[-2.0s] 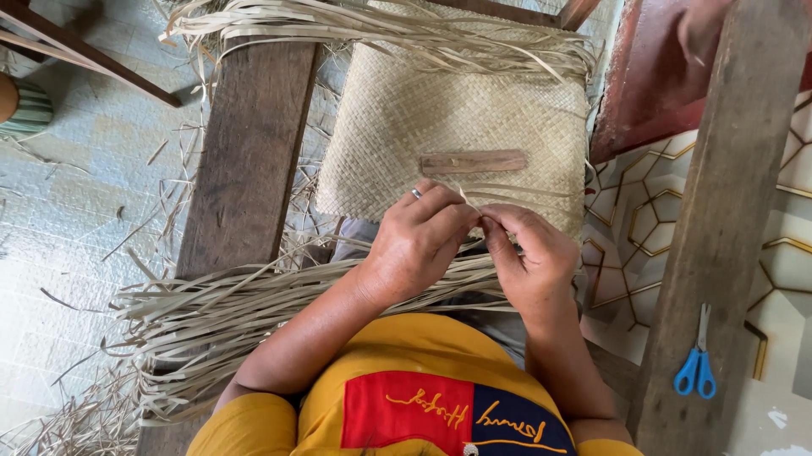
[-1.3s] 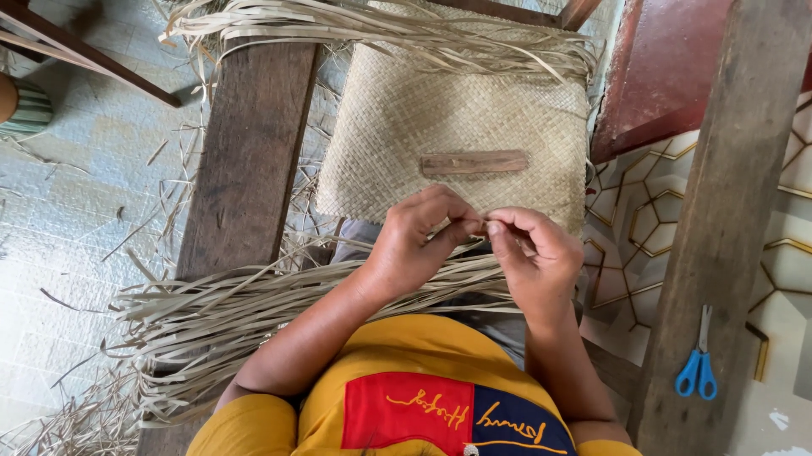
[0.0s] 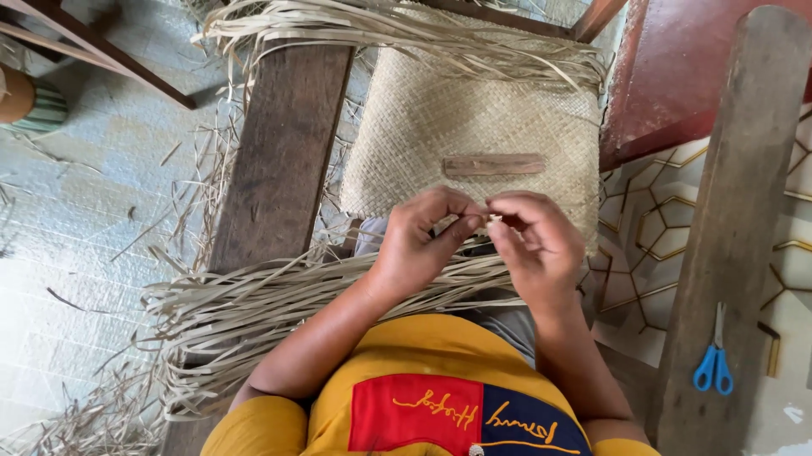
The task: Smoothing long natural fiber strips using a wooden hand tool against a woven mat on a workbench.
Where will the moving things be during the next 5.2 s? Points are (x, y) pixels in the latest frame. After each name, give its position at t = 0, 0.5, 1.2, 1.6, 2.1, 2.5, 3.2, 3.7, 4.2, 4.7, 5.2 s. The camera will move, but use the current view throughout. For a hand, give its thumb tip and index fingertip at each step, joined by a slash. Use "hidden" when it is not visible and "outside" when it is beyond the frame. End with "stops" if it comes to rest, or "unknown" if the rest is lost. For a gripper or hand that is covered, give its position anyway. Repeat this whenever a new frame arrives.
long pale fiber strips: (492, 218) (497, 219) (502, 207) (506, 223) (503, 210) (492, 207) (488, 185) (485, 199) (470, 177) (475, 166) (481, 184)
left hand: (479, 219)/(477, 216) (481, 219)/(481, 214) (495, 208)/(495, 199) (499, 208)/(499, 203) (498, 188)/(506, 199) (496, 173)/(502, 177) (506, 188)/(504, 191) (507, 172)/(496, 195) (436, 115)/(449, 127) (392, 70)/(403, 81) (442, 107)/(437, 124)
right hand: (499, 217)/(496, 208) (502, 226)/(509, 220) (488, 224)/(497, 239) (526, 214)/(503, 233) (494, 220)/(505, 244) (497, 223)/(499, 242) (489, 213)/(490, 230) (484, 214)/(507, 248) (487, 223)/(485, 237) (534, 250)/(529, 261) (596, 197)/(607, 183)

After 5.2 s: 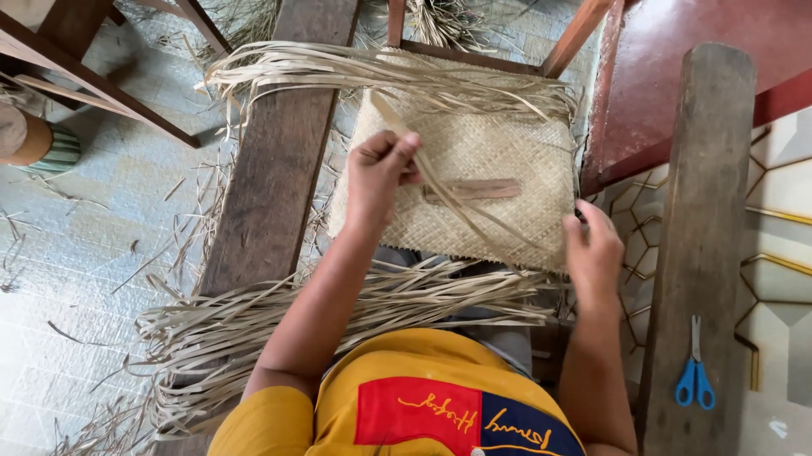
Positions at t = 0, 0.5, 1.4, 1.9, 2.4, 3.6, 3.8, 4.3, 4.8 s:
long pale fiber strips: (454, 205) (456, 198) (432, 157) (385, 27) (302, 62) hidden hidden hidden hidden
left hand: (414, 137)/(412, 152) (446, 168)/(447, 165) (306, 137)/(331, 147) (153, 29)/(163, 27) (50, 71)/(43, 59) (311, 397)/(317, 306) (310, 348)/(341, 294) (319, 360)/(349, 284) (379, 334)/(382, 300)
right hand: (568, 216)/(577, 203) (465, 209)/(465, 228) (530, 176)/(529, 170) (635, 30)/(638, 33) (511, 84)/(513, 47) (467, 222)/(460, 209) (529, 246)/(525, 237) (512, 291)/(515, 283) (511, 307)/(506, 296)

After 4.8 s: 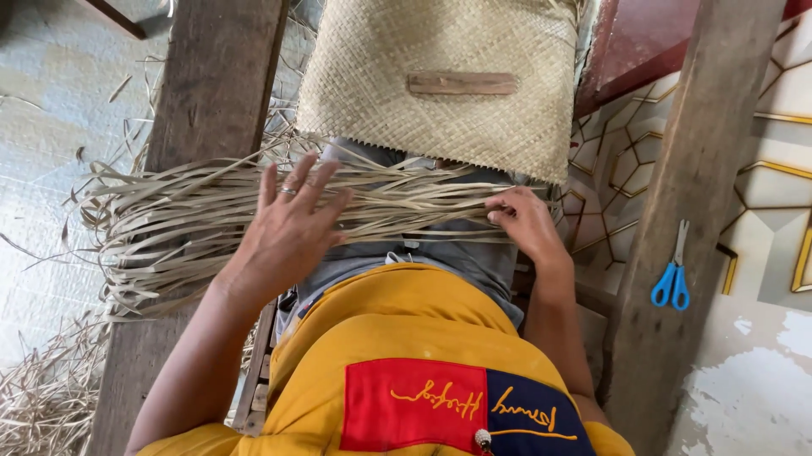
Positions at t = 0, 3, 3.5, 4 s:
long pale fiber strips: hidden (424, 47) outside (269, 94)
left hand: (345, 233)/(349, 197) outside (249, 24)/(275, 11) (400, 140)/(408, 53)
right hand: (490, 216)/(486, 206) (514, 27)/(523, 11) (649, 29)/(653, 34) (421, 106)/(420, 94)

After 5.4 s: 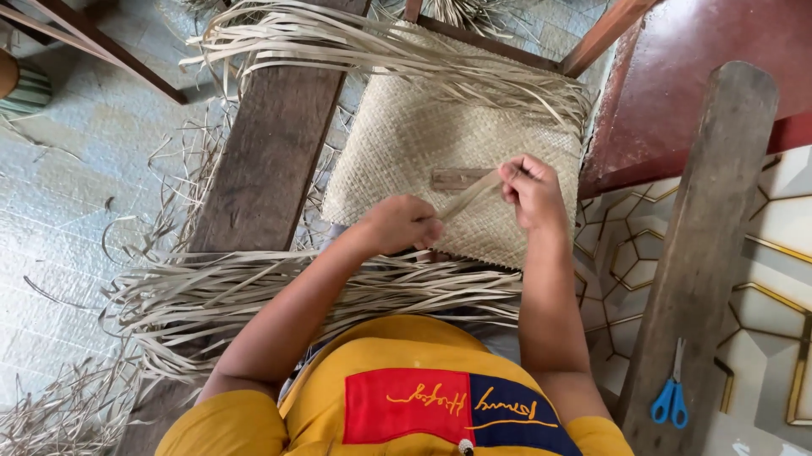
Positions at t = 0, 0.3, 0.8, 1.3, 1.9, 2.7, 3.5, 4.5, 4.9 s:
flat wooden smoothing tool: (472, 179) (469, 181) (540, 183) (543, 188) (471, 175) (505, 193) (467, 184) (511, 187) (562, 180)
long pale fiber strips: (467, 199) (444, 158) (464, 159) (486, 179) (454, 213) (468, 214) (451, 211) (470, 206) (467, 201)
left hand: (437, 220)/(432, 236) (406, 191)/(419, 206) (435, 195)/(435, 209) (449, 210)/(453, 217) (447, 215)/(450, 221) (463, 209)/(471, 221) (443, 219)/(437, 227) (464, 219)/(472, 234) (429, 234)/(431, 234)
right hand: (501, 164)/(504, 171) (479, 199)/(478, 173) (527, 179)/(541, 164) (508, 185)/(504, 206) (451, 179)/(470, 192) (471, 182)/(489, 187) (447, 191)/(465, 205) (483, 169)/(490, 174) (529, 170)/(528, 153)

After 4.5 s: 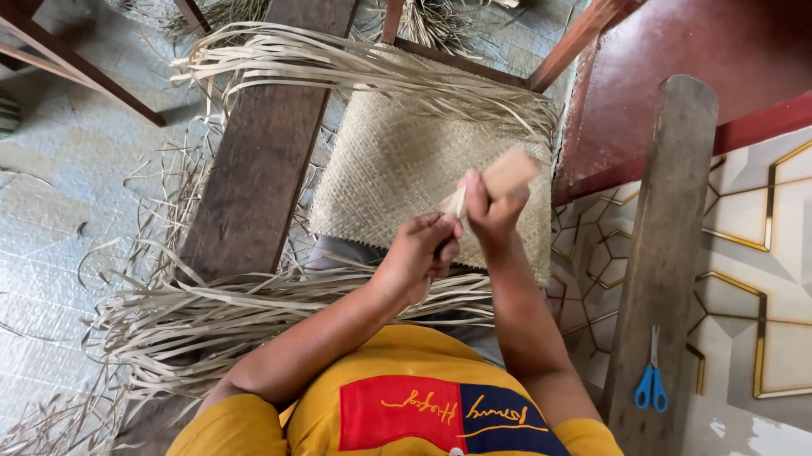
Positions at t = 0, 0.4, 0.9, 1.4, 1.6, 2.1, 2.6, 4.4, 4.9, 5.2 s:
flat wooden smoothing tool: (492, 185) (537, 176) (520, 152) (591, 168) (529, 218) (543, 150) (465, 178) hidden (645, 128) (401, 215)
long pale fiber strips: (455, 206) (452, 203) (460, 233) (469, 195) (463, 195) (483, 233) (448, 224) (601, 219) (566, 193) (552, 217)
left hand: (451, 217)/(459, 231) (417, 236)/(419, 236) (438, 248)/(440, 260) (426, 230)/(433, 237) (436, 222)/(444, 241) (441, 262)/(438, 276) (426, 241)/(430, 246) (369, 263)/(371, 263) (376, 267)/(384, 260) (374, 265)/(375, 264)
right hand: (465, 172)/(472, 177) (507, 171)/(505, 156) (499, 132)/(502, 159) (544, 157)/(545, 152) (480, 211)/(476, 198) (529, 133)/(534, 159) (439, 187)/(467, 195) unknown

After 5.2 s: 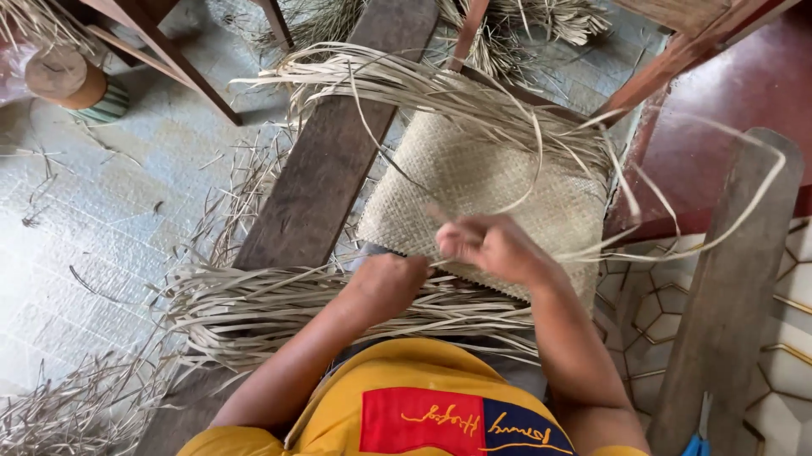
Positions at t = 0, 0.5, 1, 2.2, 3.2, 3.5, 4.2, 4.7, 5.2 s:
flat wooden smoothing tool: (454, 229) (565, 130) (763, 172) (468, 254) (622, 219) (517, 246) (532, 247) (511, 237) (615, 239)
long pale fiber strips: (609, 253) (661, 285) (695, 274) (619, 241) (507, 201) (472, 246) (470, 249) (472, 251) (498, 266)
left hand: (419, 275)/(420, 274) (398, 300)/(411, 298) (394, 304)/(406, 309) (456, 263)/(442, 280) (441, 240)/(447, 253) (470, 248)/(471, 262) (439, 275)/(432, 274) (443, 294)/(439, 301) (431, 292)/(428, 293)
right hand: (476, 202)/(481, 200) (528, 141)/(552, 133) (783, 147)/(768, 146) (449, 256)/(471, 270) (603, 197)/(631, 191) (483, 232)/(493, 241) (490, 241)/(502, 234) (481, 228)/(506, 242) (583, 223)/(589, 222)

